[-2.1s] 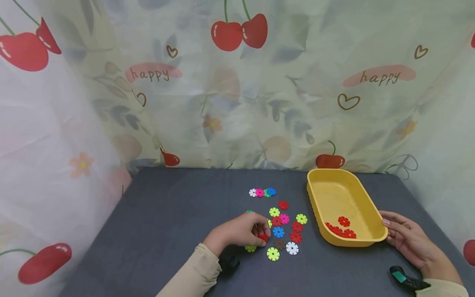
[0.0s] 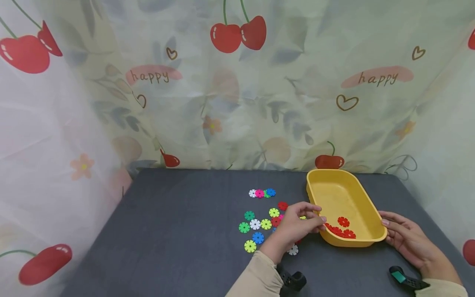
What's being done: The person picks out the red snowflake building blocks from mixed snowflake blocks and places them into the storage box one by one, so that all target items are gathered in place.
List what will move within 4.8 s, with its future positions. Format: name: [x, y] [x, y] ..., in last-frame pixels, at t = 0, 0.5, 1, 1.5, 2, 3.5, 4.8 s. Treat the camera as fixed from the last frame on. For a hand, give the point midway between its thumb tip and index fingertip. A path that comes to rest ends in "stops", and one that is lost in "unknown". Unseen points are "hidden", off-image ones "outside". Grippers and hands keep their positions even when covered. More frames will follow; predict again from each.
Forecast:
red snowflake block: [276, 221] [276, 221] [276, 221] [276, 221] [276, 220] [294, 207] [319, 216]
left hand: [321, 211] [309, 205] [287, 205] [278, 215] [278, 218] [297, 204] [318, 213]

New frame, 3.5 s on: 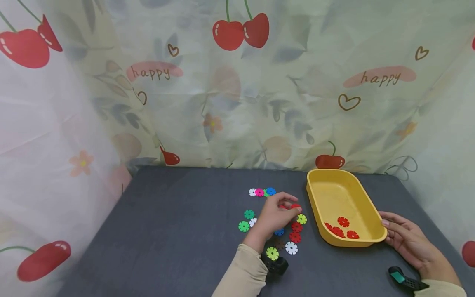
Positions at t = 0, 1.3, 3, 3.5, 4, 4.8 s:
red snowflake block: [295, 206] [319, 216] hidden hidden hidden hidden
left hand: [298, 203] [319, 213] [299, 199] [287, 192] [285, 198] [284, 206]

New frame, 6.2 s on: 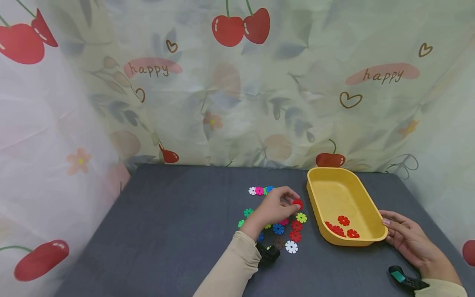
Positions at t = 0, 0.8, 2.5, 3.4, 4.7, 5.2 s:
red snowflake block: [297, 203] [323, 216] hidden hidden hidden hidden
red snowflake block: [297, 226] [297, 226] [297, 226] [298, 226] [299, 218] [310, 214]
left hand: [298, 202] [322, 211] [299, 218] [299, 222] [301, 217] [313, 212]

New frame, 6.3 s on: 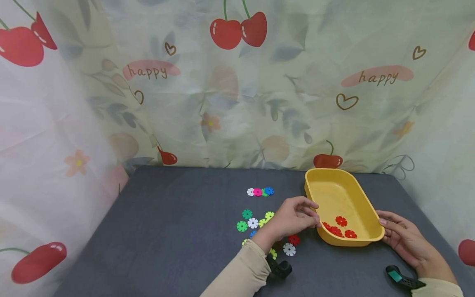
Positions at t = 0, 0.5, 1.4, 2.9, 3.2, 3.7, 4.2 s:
red snowflake block: [294, 239] [294, 239] [294, 239] [296, 225] [301, 217] [314, 215] hidden
left hand: [316, 212] [313, 211] [300, 226] [299, 226] [304, 216] [313, 213] unknown

